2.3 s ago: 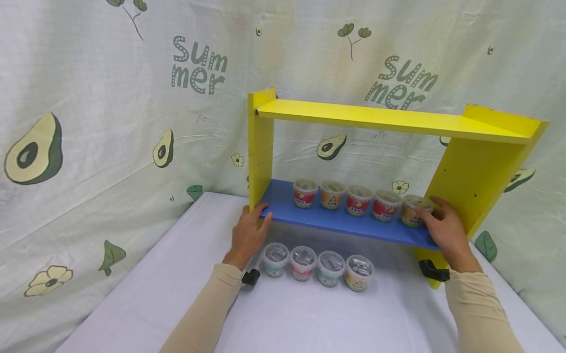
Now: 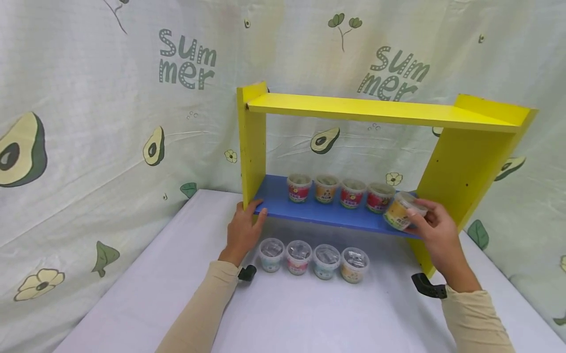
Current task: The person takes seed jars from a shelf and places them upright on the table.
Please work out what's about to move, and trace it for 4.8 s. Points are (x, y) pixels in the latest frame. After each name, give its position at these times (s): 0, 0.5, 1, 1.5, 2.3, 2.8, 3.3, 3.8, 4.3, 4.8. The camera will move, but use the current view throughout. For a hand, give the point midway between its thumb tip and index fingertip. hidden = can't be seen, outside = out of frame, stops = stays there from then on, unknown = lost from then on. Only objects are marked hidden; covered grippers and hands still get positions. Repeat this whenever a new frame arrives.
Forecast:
seed jar with orange label: (402, 212) (397, 222) (399, 232) (398, 244) (390, 263) (385, 267) stops
right hand: (417, 208) (413, 219) (416, 232) (414, 244) (403, 263) (397, 270) (393, 272) stops

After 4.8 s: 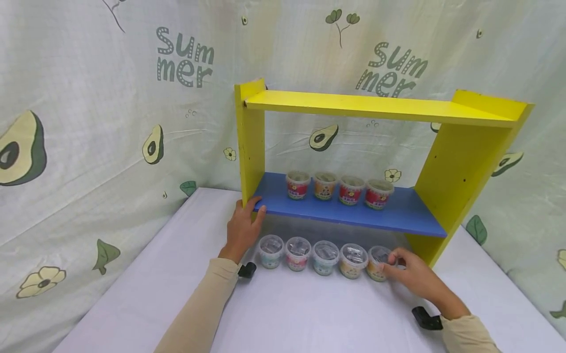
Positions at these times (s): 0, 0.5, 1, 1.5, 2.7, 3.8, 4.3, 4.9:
right hand: (389, 269) (393, 260) (400, 255) (406, 249) (417, 216) (396, 186) (387, 181) (385, 183)

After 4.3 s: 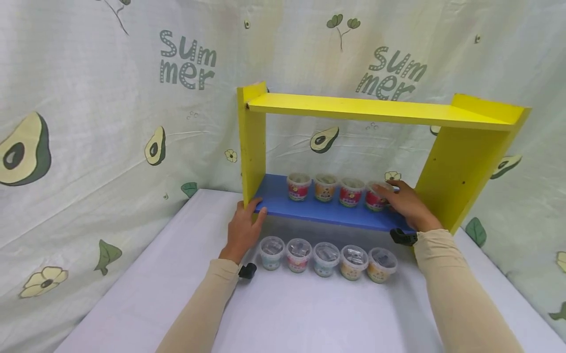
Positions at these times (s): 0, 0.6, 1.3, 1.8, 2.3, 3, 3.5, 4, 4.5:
seed jar with red label: (377, 196) (378, 196) (380, 197) (388, 196) (399, 201) (410, 216) (417, 230) (418, 239) (416, 250)
right hand: (387, 183) (385, 184) (387, 189) (399, 187) (410, 195) (420, 209) (426, 222) (428, 232) (424, 243)

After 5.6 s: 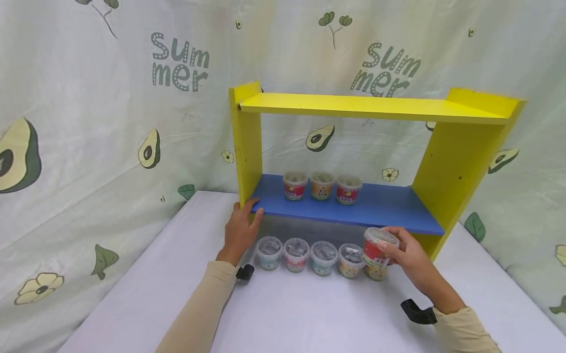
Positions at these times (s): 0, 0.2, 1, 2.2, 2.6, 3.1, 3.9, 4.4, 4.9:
seed jar with red label: (379, 246) (360, 249) (306, 256) (267, 274) (265, 280) stops
right hand: (384, 238) (364, 240) (306, 249) (265, 268) (262, 274) (261, 275) (260, 277) (262, 276) (265, 279)

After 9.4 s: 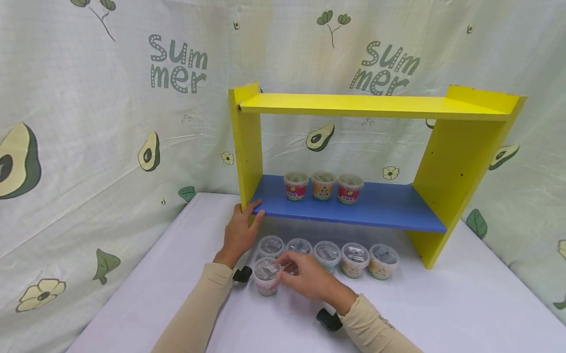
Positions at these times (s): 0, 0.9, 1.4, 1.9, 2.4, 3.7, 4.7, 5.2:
seed jar with red label: (349, 189) (349, 189) (349, 189) (349, 189) (349, 189) (348, 187) (361, 189) (361, 199)
right hand: (277, 273) (310, 239) (346, 212) (370, 182) (359, 167) (351, 176) (368, 176) (371, 186)

